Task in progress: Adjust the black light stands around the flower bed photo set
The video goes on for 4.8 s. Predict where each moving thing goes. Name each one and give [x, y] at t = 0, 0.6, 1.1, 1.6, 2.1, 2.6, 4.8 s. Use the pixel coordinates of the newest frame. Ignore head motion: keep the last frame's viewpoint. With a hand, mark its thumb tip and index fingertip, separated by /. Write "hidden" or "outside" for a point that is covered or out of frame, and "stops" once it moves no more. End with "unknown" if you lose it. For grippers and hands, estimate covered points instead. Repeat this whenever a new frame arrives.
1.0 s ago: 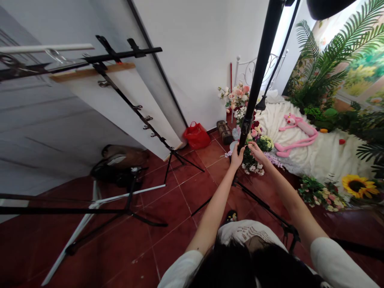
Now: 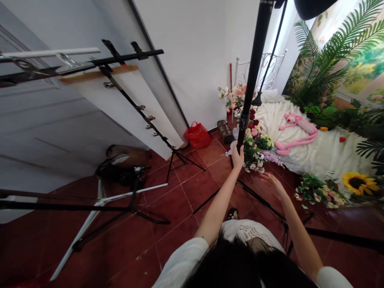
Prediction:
black light stand with dome reflector lamp: [244, 122] [261, 166] stops
black light stand with red-striped strobe: [354, 241] [354, 241] outside outside outside outside hidden
left hand: [242, 147]/[238, 143] [310, 198]/[307, 200] unknown
right hand: [268, 175]/[265, 174] [335, 239]/[330, 234] outside outside outside outside outside

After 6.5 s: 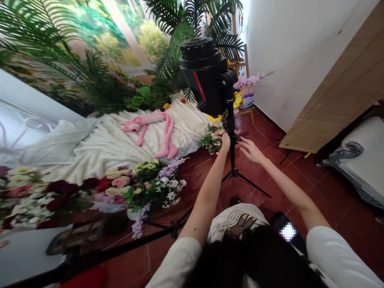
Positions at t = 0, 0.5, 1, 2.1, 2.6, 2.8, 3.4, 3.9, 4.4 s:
black light stand with dome reflector lamp: [99, 257] [99, 257] [99, 257] [99, 257] [99, 257] [99, 257] hidden outside outside
black light stand with red-striped strobe: [231, 122] [230, 122] [230, 122] [231, 122] [233, 130] stops
right hand: [240, 148]/[236, 143] [247, 138]/[239, 137] [239, 145]/[235, 144] [243, 142]/[236, 143] [218, 170]/[215, 177] [206, 176]/[204, 182] [151, 225]/[160, 228] [68, 244]/[94, 244] [65, 250]/[79, 248]

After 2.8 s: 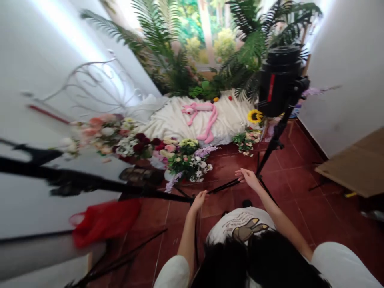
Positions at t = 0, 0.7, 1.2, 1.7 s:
black light stand with dome reflector lamp: [111, 186] [91, 169] [103, 167] [110, 165]
left hand: [206, 191]/[208, 193] [121, 191]/[128, 185] [119, 191]/[138, 186] [120, 191]/[138, 187]
right hand: [240, 168]/[235, 173] [191, 189]/[193, 194] [144, 176]/[154, 183] [141, 179]/[148, 181]

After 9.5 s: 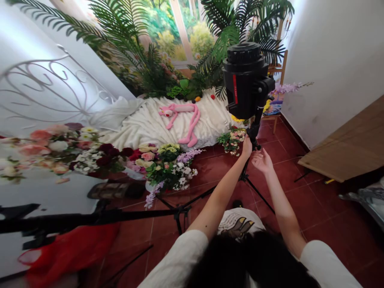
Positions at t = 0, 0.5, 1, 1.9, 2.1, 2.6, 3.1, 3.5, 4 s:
black light stand with red-striped strobe: [254, 130] [254, 129] [254, 129] [253, 129] [252, 129] [252, 127] [253, 123] [255, 115] [255, 116]

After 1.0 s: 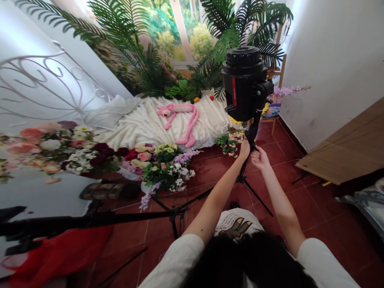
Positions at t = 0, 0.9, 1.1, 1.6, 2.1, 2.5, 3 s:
black light stand with red-striped strobe: [252, 131] [251, 131] [251, 131] [251, 129] [252, 125] [253, 117] [253, 119]
right hand: [254, 146]/[260, 154] [258, 146]/[257, 152] [254, 151]/[260, 148] [252, 150]/[255, 148] [255, 150]/[256, 152] [256, 148]/[257, 156] [255, 148]/[258, 156]

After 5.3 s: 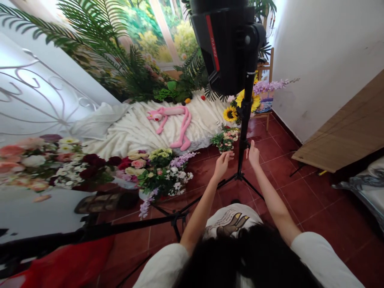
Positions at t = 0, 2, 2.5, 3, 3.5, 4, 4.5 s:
black light stand with dome reflector lamp: [90, 231] outside outside outside outside outside outside
left hand: [229, 154]/[232, 153] [58, 235]/[75, 223] [58, 234]/[77, 223] [57, 235]/[72, 223] [65, 235]/[73, 226] [71, 235]/[67, 234] [15, 248]/[23, 238]

